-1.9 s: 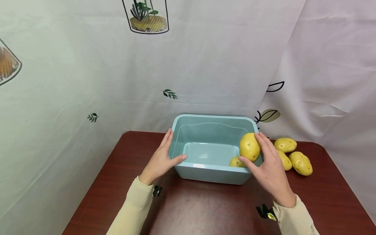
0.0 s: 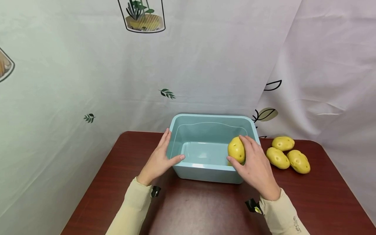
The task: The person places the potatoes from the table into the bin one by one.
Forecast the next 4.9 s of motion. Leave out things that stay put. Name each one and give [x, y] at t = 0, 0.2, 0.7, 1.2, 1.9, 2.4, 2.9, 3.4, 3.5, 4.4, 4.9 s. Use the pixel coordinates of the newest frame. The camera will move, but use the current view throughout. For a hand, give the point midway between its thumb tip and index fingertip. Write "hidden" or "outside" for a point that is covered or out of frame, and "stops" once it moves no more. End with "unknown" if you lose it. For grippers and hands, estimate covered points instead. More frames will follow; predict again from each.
yellow potato: [237, 150] [236, 158] [202, 149] stops
right hand: [233, 148] [233, 148] [233, 149] [237, 148] [246, 146] [254, 145] [264, 145] [272, 147] [272, 147] [274, 151] [275, 153]

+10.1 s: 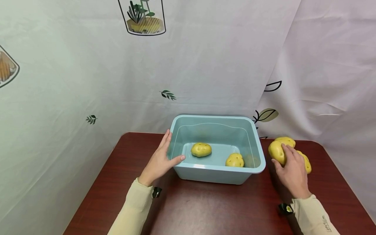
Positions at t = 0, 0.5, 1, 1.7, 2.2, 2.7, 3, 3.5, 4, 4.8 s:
yellow potato: [278, 153] [278, 152] [278, 149] [279, 146] [279, 144] [278, 143] [276, 142] [271, 142] [262, 142] [253, 142]
right hand: [279, 153] [279, 152] [279, 150] [280, 147] [279, 145] [278, 144] [276, 144] [270, 144] [262, 144] [252, 145]

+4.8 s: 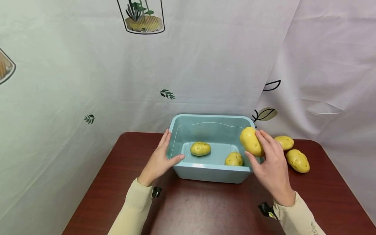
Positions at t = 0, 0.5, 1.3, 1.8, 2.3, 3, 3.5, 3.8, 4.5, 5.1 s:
yellow potato: [252, 142] [246, 143] [240, 145] [239, 146] [231, 153] stops
right hand: [251, 144] [244, 145] [238, 148] [237, 148] [237, 150] [243, 149] [248, 147] [253, 146] [261, 146] [271, 147]

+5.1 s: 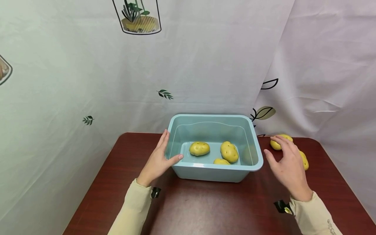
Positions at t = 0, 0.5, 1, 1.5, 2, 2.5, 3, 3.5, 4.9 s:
yellow potato: [302, 160] [302, 160] [302, 160] [302, 160] [302, 160] [294, 157] stops
right hand: [269, 146] [274, 147] [278, 149] [284, 151] [289, 153] [293, 155] [295, 156] stops

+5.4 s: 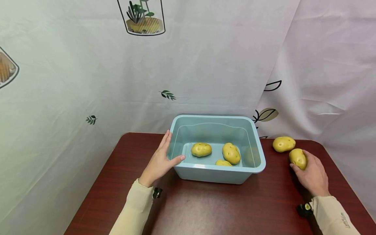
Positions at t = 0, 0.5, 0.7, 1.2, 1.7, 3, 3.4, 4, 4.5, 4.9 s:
yellow potato: [298, 159] [297, 157] [296, 156] [294, 154] [293, 153] [288, 150] [287, 149] [283, 147] [280, 145] [277, 144]
right hand: [299, 159] [297, 156] [295, 155] [294, 153] [293, 152] [287, 148] [285, 148] [281, 146] [278, 145] [275, 145]

